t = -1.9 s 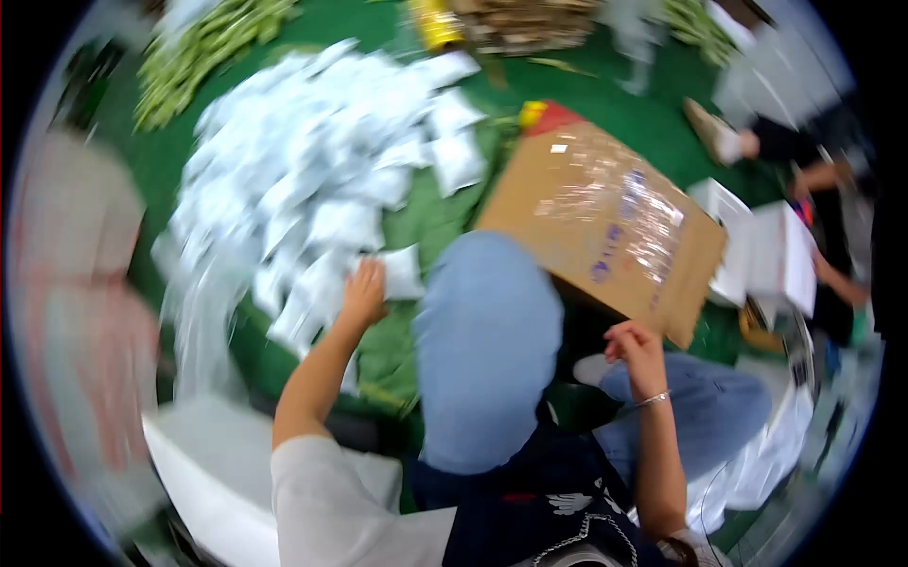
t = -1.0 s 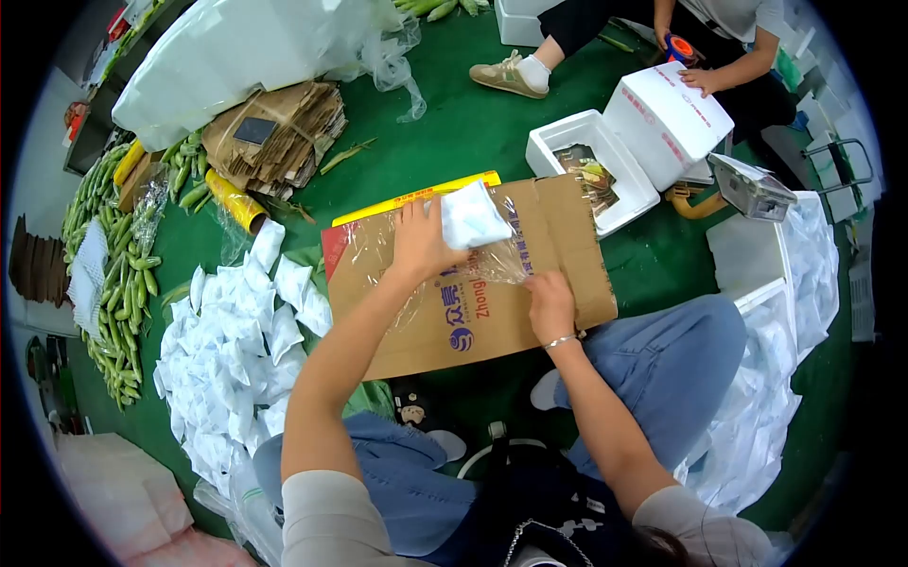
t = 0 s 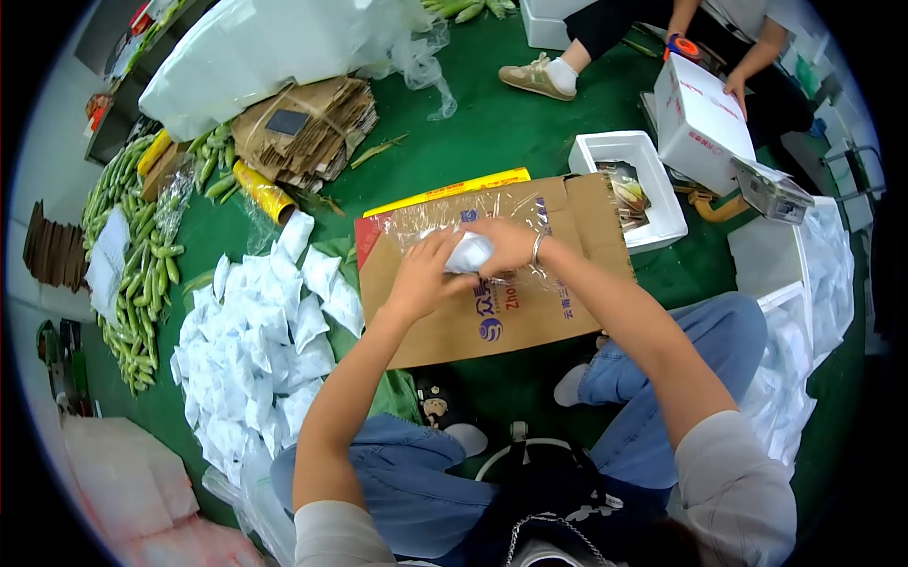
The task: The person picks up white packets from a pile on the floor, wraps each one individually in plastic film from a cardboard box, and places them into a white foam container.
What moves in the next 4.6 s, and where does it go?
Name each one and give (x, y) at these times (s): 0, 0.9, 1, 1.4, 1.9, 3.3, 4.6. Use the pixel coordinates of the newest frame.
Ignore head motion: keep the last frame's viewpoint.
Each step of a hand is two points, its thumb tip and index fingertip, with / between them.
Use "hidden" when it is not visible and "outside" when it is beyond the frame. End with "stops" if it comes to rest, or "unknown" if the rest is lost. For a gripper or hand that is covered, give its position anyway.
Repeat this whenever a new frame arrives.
white packet: (467, 251) (470, 345) (472, 349) (504, 288) (486, 368) (517, 444) (539, 508)
clear plastic film: (461, 227) (464, 254) (480, 262) (473, 237) (463, 254) (469, 268) (469, 268)
left hand: (458, 260)/(455, 240) (481, 297)/(474, 305) (488, 315)/(478, 297) (504, 299)/(486, 263) (499, 351)/(512, 384) (516, 427)/(535, 435) (576, 457)/(567, 450)
right hand: (487, 275)/(464, 227) (515, 358)/(501, 309) (514, 362)/(501, 312) (461, 259)/(454, 274) (456, 278)/(446, 285) (496, 540)/(481, 524) (466, 476)/(439, 460)

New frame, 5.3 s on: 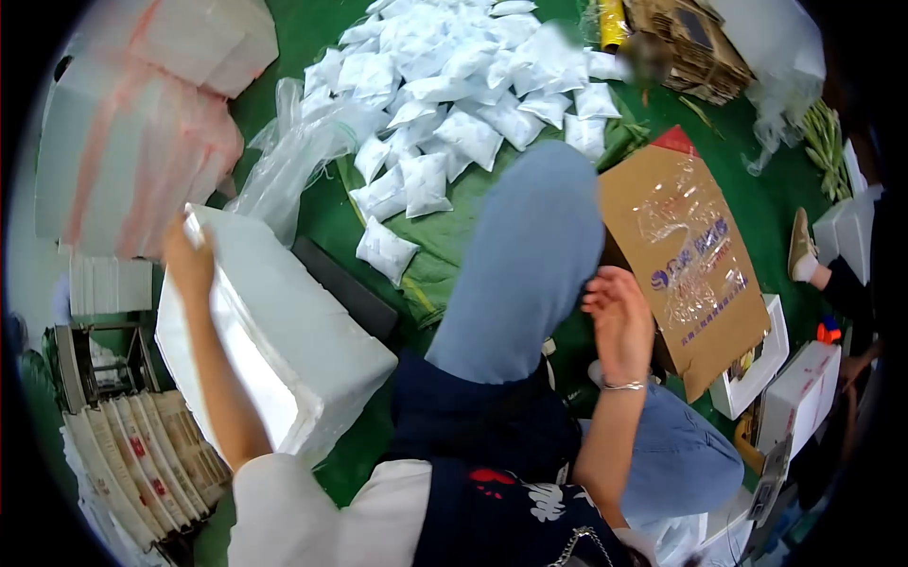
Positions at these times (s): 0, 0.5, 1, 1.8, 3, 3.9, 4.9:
white packet: (386, 251) hidden hidden (707, 233) (718, 275) (693, 276) (585, 327)
clear plastic film: (688, 248) (688, 248) (682, 242) (673, 234) (728, 249) (698, 224) (696, 252)
left hand: (207, 232)/(189, 217) (417, 214)/(384, 208) unknown
right hand: (622, 281)/(606, 273) (677, 340)/(670, 337) unknown

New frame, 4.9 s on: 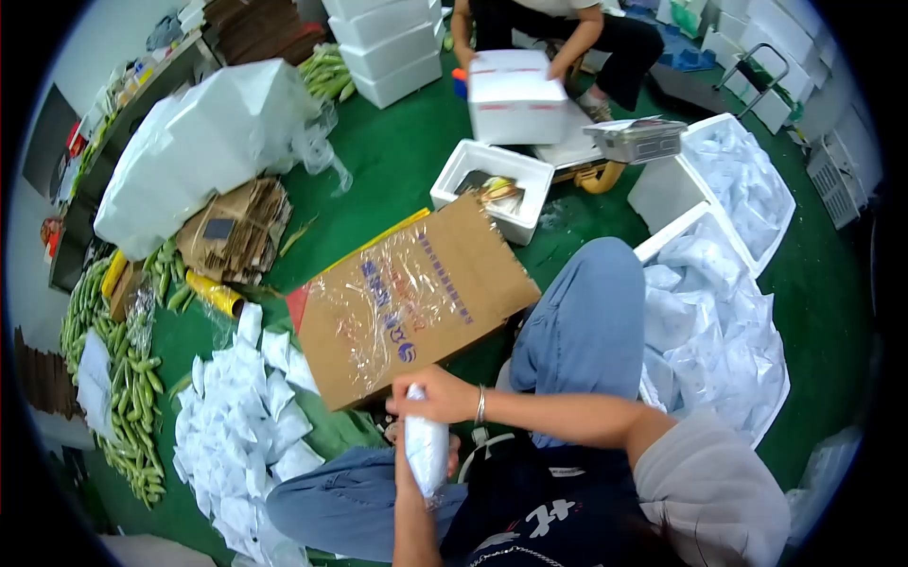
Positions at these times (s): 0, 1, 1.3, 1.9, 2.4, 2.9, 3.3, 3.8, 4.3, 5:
white packet: (426, 445) (413, 412) outside hidden hidden hidden hidden hidden hidden hidden
white packet: hidden hidden hidden (295, 531) (318, 413) (362, 274) (377, 306) (390, 305) (408, 313) (387, 362)
clear plastic film: (390, 305) (390, 305) (390, 305) (368, 323) (374, 313) (342, 321) (365, 311) (374, 276) (384, 278) (381, 286)
left hand: (407, 431)/(440, 430) (399, 457)/(397, 441) outside (289, 562)/outside (313, 472)/(308, 488) (338, 324)/(321, 300) (347, 367)/(350, 374) (381, 333)/(373, 289) (394, 335)/(383, 300) (383, 319)/(369, 301)
right hand: (398, 396)/(406, 403) (339, 434)/(349, 429) outside/(277, 561) (366, 334)/(366, 329) (403, 342)/(401, 331) (346, 313)/(344, 252) (401, 318)/(367, 277) (392, 320)/(384, 280) (418, 260)/(417, 257) (415, 367)/(399, 337)

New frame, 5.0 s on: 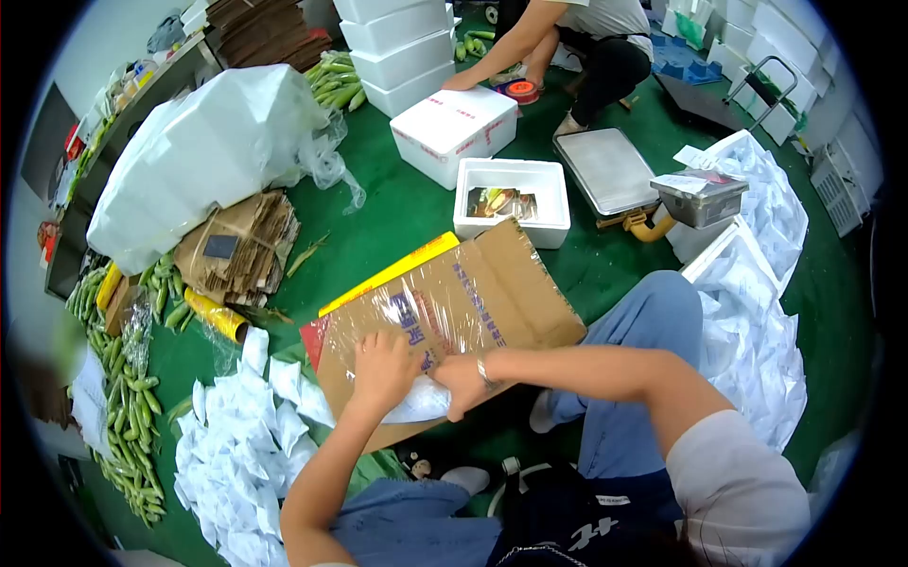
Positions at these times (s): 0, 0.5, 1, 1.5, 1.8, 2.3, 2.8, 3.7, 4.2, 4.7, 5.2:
white packet: (418, 401) (421, 390) (449, 487) (422, 487) (413, 467) (349, 462) (427, 456) hidden hidden hidden hidden
white packet: outside outside outside outside outside outside outside outside outside (328, 524) (281, 420)
clear plastic film: (411, 319) (414, 320) (401, 339) (424, 326) (424, 327) (424, 327) (424, 327) (424, 327) (423, 346) (409, 342) (409, 342)
left hand: (425, 362)/(407, 342) (423, 344)/(428, 351) (491, 458)/(493, 475) (480, 484)/(485, 490) (401, 469)/(427, 444) (335, 458)/(363, 441) (434, 460)/(459, 437) unknown
right hand: (463, 414)/(439, 378) (383, 344)/(387, 361) (399, 386)/(389, 374) (402, 435)/(402, 422) (429, 428)/(423, 429) (441, 500)/(442, 438) (451, 426)/(453, 433) (406, 452)/(402, 453) (421, 449)/(420, 447) (447, 461)/(446, 456) (348, 514)/(312, 408)

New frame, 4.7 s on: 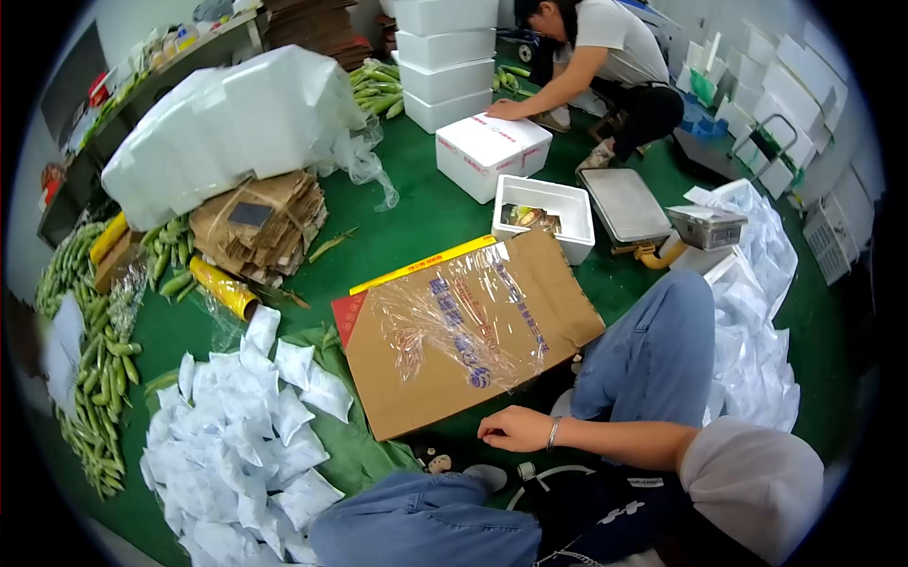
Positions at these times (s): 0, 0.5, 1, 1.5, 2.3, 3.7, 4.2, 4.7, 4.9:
white packet: (338, 521) (363, 374) (481, 286) (439, 341) (483, 322) (494, 383) (604, 504) (506, 386) (499, 394)
clear plastic film: (447, 323) (447, 323) (447, 323) (443, 310) (475, 281) (464, 307) (478, 314) stops
left hand: (334, 562)/outside (383, 442)/(346, 382) (411, 371)/(378, 370) (406, 333)/(414, 346) (477, 348)/(476, 309) (479, 367)/(501, 392) (586, 459)/(573, 458) (493, 387)/(470, 375) (440, 382)/(450, 377)
right hand: (490, 439)/(486, 435) (451, 456)/(428, 325) (489, 324)/(506, 266) (461, 367)/(450, 314) (540, 289)/(537, 288) (462, 351)/(444, 348) (469, 379)/(454, 354) (527, 335)/(528, 318) (536, 415)/(544, 358)

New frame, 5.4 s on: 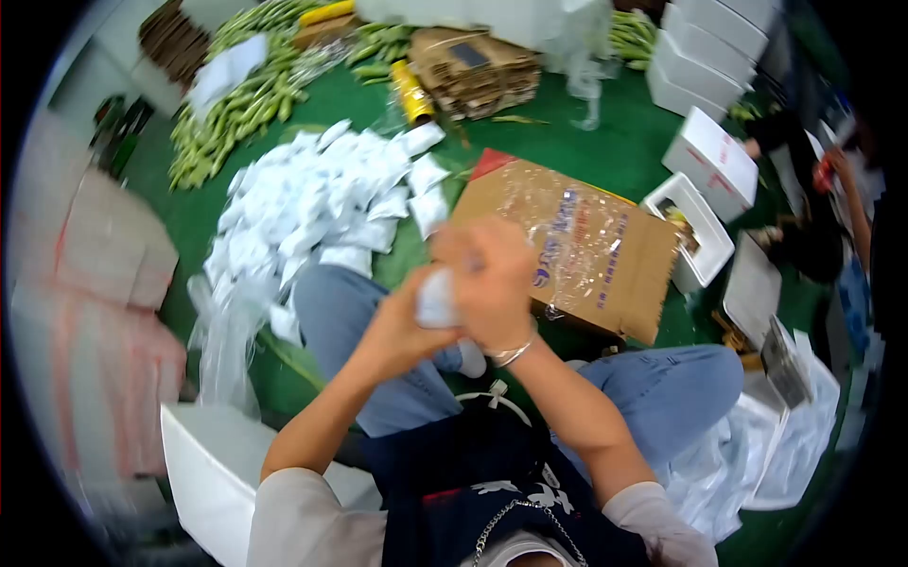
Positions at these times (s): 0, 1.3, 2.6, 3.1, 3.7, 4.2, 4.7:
white packet: hidden (291, 293) (541, 229) (562, 230) (522, 285) (558, 249) (496, 355)
clear plastic film: (565, 234) (546, 226) (561, 199) (577, 215) (543, 212) (571, 205) (573, 220)
left hand: (450, 331)/(440, 281) (299, 294)/(310, 294) (533, 213)/(538, 205) (531, 241)/(566, 213) (541, 262)/(529, 266) (568, 229)/(554, 214) (534, 362)/(530, 357)
right hand: (431, 265)/(436, 261) (564, 279)/(571, 276) (542, 262)/(571, 222) (603, 291)/(601, 284) (549, 308)/(563, 269) (554, 213)/(544, 219) (541, 232)/(531, 232)

